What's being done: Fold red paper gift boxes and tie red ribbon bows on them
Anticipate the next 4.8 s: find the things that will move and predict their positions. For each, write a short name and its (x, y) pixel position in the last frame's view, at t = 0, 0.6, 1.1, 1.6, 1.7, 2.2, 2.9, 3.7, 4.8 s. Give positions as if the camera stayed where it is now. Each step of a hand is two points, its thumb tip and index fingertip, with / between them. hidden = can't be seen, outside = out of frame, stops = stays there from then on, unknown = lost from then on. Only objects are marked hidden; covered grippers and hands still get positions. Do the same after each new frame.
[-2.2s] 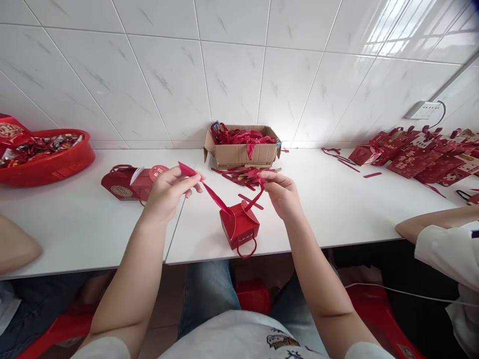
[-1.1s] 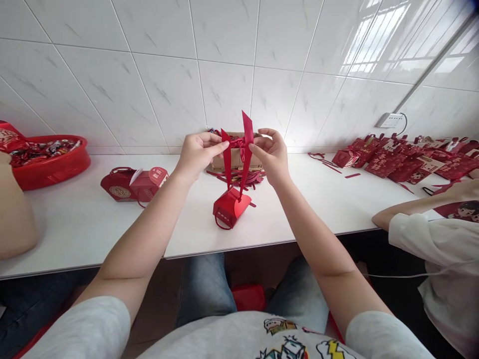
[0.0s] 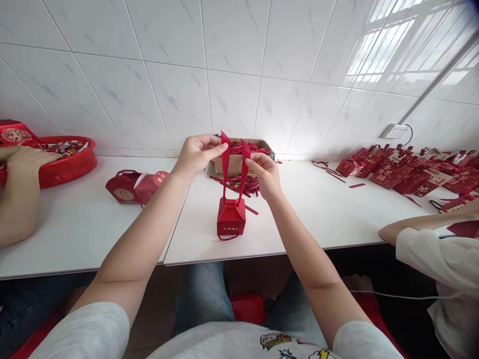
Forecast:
red satin ribbon: (235, 166) (232, 165) (234, 165) (233, 164) (233, 164) (233, 164) (233, 179) (233, 199) (238, 205)
left hand: (231, 147)/(227, 148) (230, 148)/(226, 150) (240, 149)/(234, 149) (237, 150)/(231, 135) (235, 149)/(228, 130) (232, 145)/(225, 121) (229, 160)/(222, 150) (198, 180)/(194, 188) (233, 207)/(230, 212)
right hand: (246, 159)/(248, 159) (243, 153)/(245, 154) (233, 155)/(238, 157) (227, 152)/(232, 162) (228, 150)/(232, 162) (229, 149)/(233, 160) (236, 164)/(237, 171) (276, 202)/(273, 206) (247, 206)/(247, 210)

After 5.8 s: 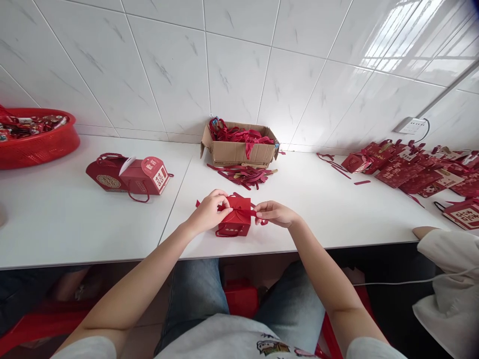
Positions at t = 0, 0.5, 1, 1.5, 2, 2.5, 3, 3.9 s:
left hand: (233, 208)/(227, 212) (240, 201)/(237, 198) (243, 195)/(242, 198) (240, 203)/(239, 198) (242, 195)/(240, 197) (241, 194)/(239, 196) (242, 194)/(240, 196) (230, 207)/(226, 210)
right hand: (256, 215)/(253, 215) (246, 208)/(238, 200) (239, 205)/(237, 207) (240, 205)/(239, 207) (245, 211)/(247, 206) (239, 203)/(240, 202) (237, 203)/(238, 204) (244, 207)/(242, 208)

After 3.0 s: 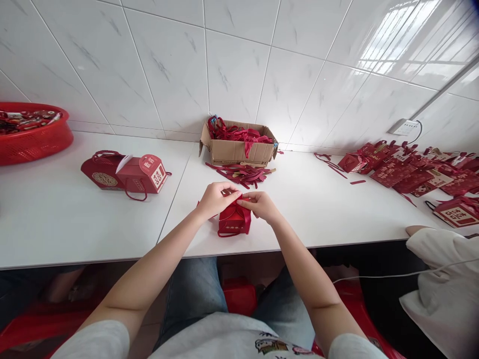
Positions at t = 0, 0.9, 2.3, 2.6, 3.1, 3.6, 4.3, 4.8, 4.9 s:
left hand: (242, 192)/(240, 195) (230, 205)/(226, 208) (250, 195)/(255, 194) (245, 193)/(238, 196) (241, 209)/(241, 200) (244, 215)/(235, 211) (238, 208)/(235, 208) stops
right hand: (237, 201)/(237, 203) (244, 205)/(241, 206) (238, 209)/(242, 217) (239, 205)/(242, 215) (241, 206)/(252, 200) (240, 208)/(251, 203) (240, 209)/(238, 209) (244, 210)/(240, 209) (245, 209)/(241, 209)

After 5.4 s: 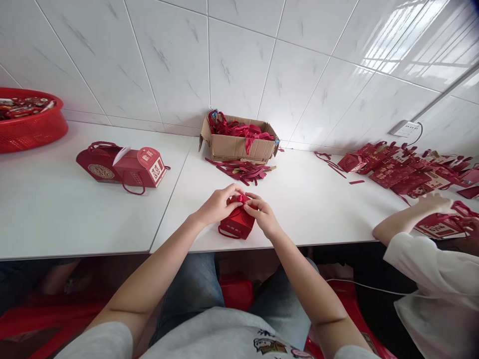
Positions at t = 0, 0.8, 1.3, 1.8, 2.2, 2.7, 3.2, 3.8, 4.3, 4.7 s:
red satin ribbon: (242, 200) (245, 208) (246, 208) (243, 209) (241, 215) (241, 215) (237, 216) stops
left hand: (241, 202)/(244, 194) (239, 206)/(240, 209) (239, 206)/(240, 209) (235, 205)/(237, 209) (231, 209)/(232, 214) (236, 210)/(241, 213) (233, 209)/(238, 212) (231, 209)/(235, 212) (229, 208)/(232, 212) (229, 206)/(235, 202)
right hand: (244, 205)/(243, 210) (254, 208)/(248, 196) (257, 210)/(258, 210) (244, 203)/(244, 205) (250, 214)/(250, 216) (248, 213)/(243, 214) (250, 217)/(237, 216) (254, 218)/(241, 214) stops

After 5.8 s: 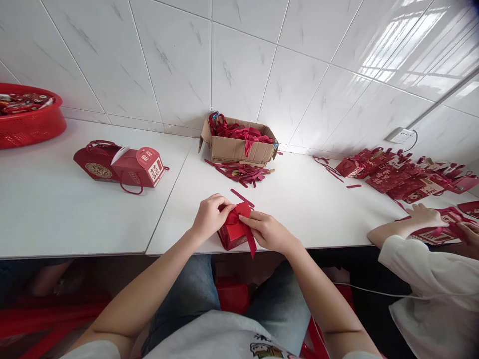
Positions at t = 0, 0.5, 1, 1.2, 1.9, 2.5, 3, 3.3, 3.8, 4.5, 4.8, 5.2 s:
left hand: (233, 204)/(231, 210) (226, 209)/(232, 208) (233, 208)/(235, 207) (232, 208)/(238, 205) (232, 215)/(233, 216) (239, 210)/(236, 215) (239, 205)/(234, 213) (238, 223)/(233, 218) (241, 205)/(242, 210) (242, 208)/(228, 215) stops
right hand: (251, 226)/(236, 219) (253, 215)/(242, 207) (253, 220)/(242, 215) (253, 219)/(240, 217) (253, 221)/(239, 217) (254, 222)/(238, 217) (254, 222)/(238, 216) (254, 222)/(239, 217) (253, 222)/(238, 217) (252, 225)/(238, 218) (251, 227)/(236, 219) (251, 229)/(236, 222)

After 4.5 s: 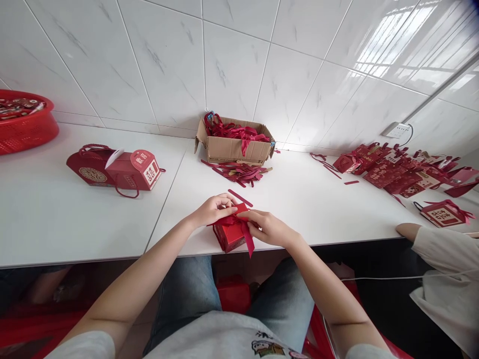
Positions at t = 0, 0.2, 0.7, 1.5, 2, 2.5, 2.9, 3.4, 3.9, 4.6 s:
small red square gift box: (231, 229) (231, 230) (231, 229) (235, 228) (235, 229) (238, 229) (243, 226) (256, 215) (293, 165) (293, 165)
red satin ribbon: (235, 217) (235, 218) (235, 217) (238, 218) (239, 220) (241, 219) (246, 218) (258, 204) (295, 158) (295, 158)
red gift box with open rounded flaps: (134, 170) (134, 170) (134, 170) (134, 170) (134, 170) (134, 170) (134, 170) (134, 170) (134, 170) (150, 169)
left hand: (239, 208)/(226, 215) (240, 208)/(227, 215) (239, 208)/(226, 215) (236, 201)/(236, 203) (222, 219)/(215, 219) (220, 223)/(214, 223) (221, 222)/(214, 218) (214, 233)/(211, 227) (209, 228)/(204, 220) (164, 176)/(121, 169)
right hand: (250, 225)/(236, 218) (249, 227)/(234, 219) (249, 229)/(234, 222) (256, 216)/(247, 211) (253, 225)/(245, 214) (255, 219)/(248, 212) (258, 232)/(260, 203) (262, 227)/(271, 193) (283, 195)/(297, 185) (286, 197)/(294, 188)

